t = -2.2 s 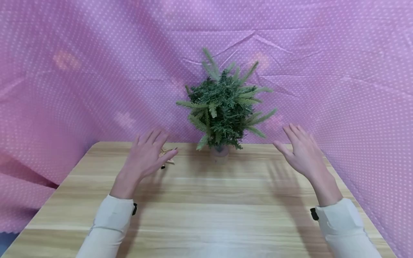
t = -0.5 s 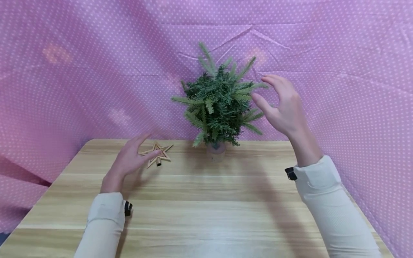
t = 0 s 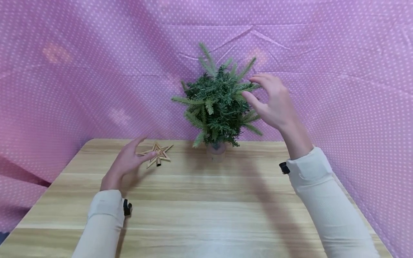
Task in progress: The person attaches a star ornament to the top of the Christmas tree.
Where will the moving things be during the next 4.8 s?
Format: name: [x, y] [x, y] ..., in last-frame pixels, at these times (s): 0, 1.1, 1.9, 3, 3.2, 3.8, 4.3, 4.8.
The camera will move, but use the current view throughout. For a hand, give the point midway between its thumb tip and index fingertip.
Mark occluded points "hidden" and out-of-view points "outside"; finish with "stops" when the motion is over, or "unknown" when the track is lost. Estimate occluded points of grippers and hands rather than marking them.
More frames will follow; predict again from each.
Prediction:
gold star tree topper: [157, 153] [157, 153] [158, 153] [156, 149] [155, 147] [156, 136] [158, 130] [161, 123]
left hand: [148, 143] [146, 149] [148, 154] [150, 154] [149, 151] [148, 140] [150, 135] [154, 129]
right hand: [243, 87] [232, 92] [234, 91] [238, 94] stops

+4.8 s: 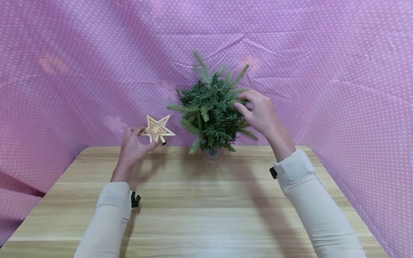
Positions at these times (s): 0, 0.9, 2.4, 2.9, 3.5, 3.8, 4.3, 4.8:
gold star tree topper: [156, 129] [159, 110] [163, 89] [168, 88] [179, 82] [179, 79] [185, 71] [191, 63]
left hand: [149, 135] [153, 118] [156, 99] [163, 97] [172, 90] [172, 86] [177, 78] [184, 70]

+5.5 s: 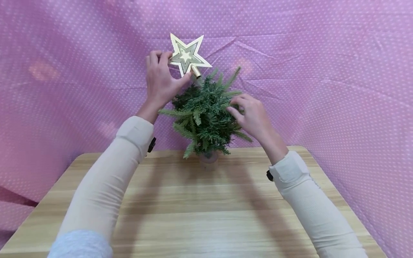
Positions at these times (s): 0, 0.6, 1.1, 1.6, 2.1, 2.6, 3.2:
gold star tree topper: [186, 57] [195, 56] [196, 58] [199, 64] stops
left hand: [179, 65] [188, 63] [189, 66] [190, 70] stops

